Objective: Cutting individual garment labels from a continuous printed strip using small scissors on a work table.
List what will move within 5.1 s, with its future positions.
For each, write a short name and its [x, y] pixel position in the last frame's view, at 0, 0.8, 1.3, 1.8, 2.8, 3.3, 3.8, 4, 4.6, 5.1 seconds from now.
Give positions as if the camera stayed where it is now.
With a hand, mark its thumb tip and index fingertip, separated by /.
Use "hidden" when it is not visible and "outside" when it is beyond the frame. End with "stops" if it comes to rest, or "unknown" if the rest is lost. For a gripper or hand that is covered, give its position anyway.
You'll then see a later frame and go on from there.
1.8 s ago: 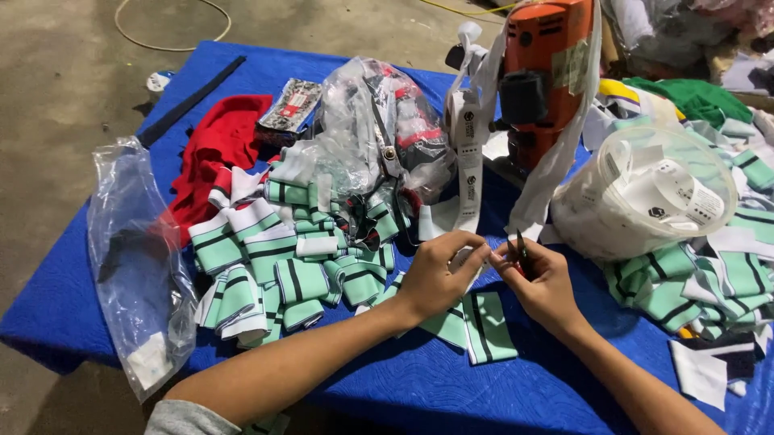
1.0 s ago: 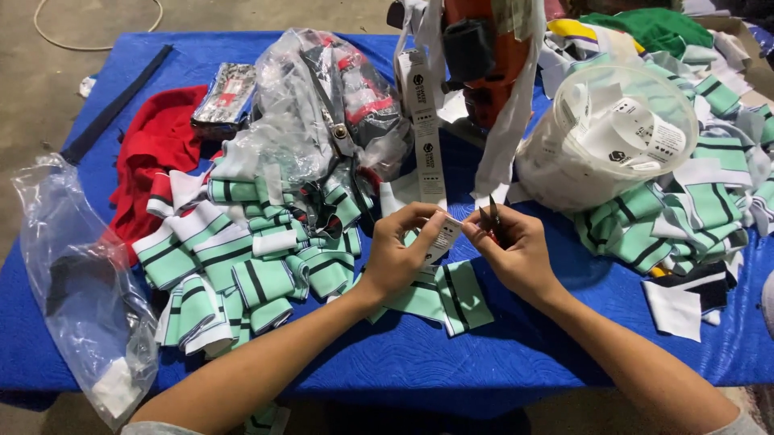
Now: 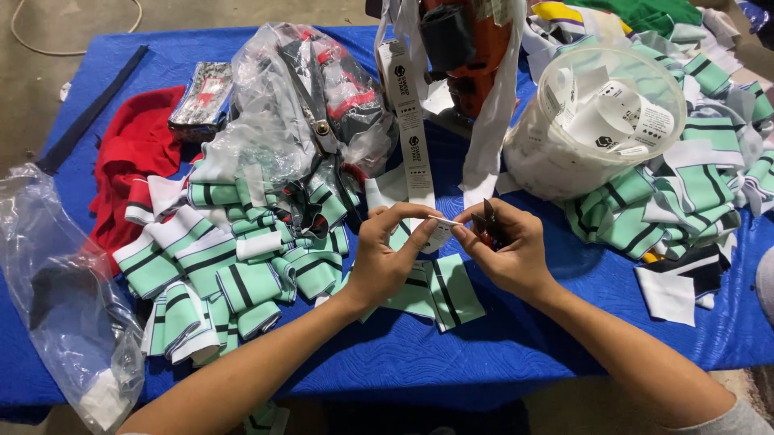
small black thread snips: [490, 222] [490, 223] [489, 224] [481, 222] [478, 212] stops
left hand: [434, 223]/[441, 211] [431, 223]/[438, 216] [432, 221]/[440, 216] [438, 223]/[443, 221] [426, 209]/[436, 210] [435, 210]/[439, 208] [436, 214]/[441, 208] [447, 219]/[448, 208] stops

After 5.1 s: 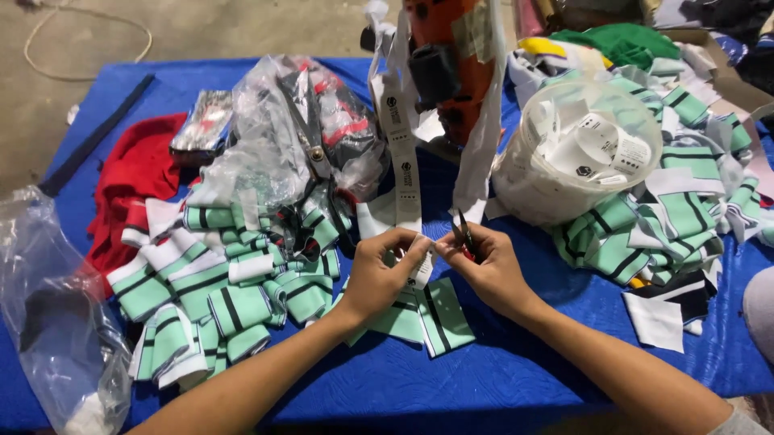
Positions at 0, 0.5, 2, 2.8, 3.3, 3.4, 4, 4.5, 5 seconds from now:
small black thread snips: [463, 237] [464, 237] [452, 238] [444, 243] [465, 219] [454, 226] [455, 233] [455, 229] [490, 191]
white printed label strip: [422, 257] [420, 257] [400, 238] [404, 236] [402, 235] [402, 233] [404, 237] stops
left hand: [430, 242]/[434, 246] [428, 242]/[433, 245] [401, 222]/[407, 219] stops
right hand: [435, 248]/[437, 246] [435, 246]/[438, 245] [441, 251]/[439, 220] [455, 240]/[443, 259] [478, 221]/[453, 229] [470, 229]/[449, 233] [444, 249]/[443, 229] [442, 244]/[441, 236] [473, 198]/[469, 203]

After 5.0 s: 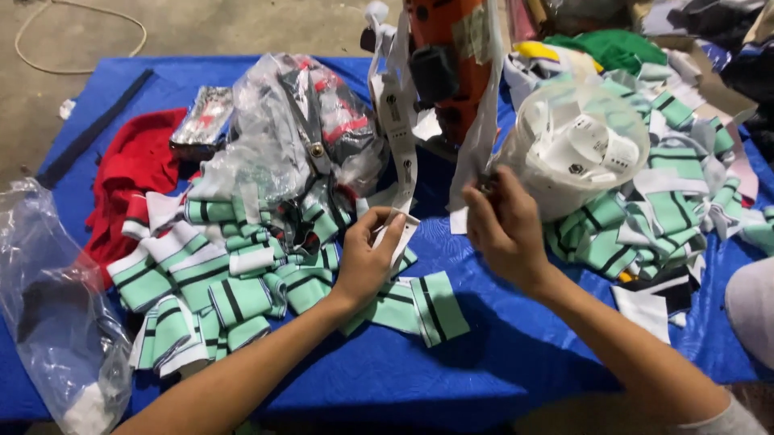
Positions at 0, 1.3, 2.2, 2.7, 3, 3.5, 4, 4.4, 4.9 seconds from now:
small black thread snips: [487, 185] [437, 222] [431, 226] stops
right hand: [472, 191]/[467, 197] [434, 237]/[432, 210] stops

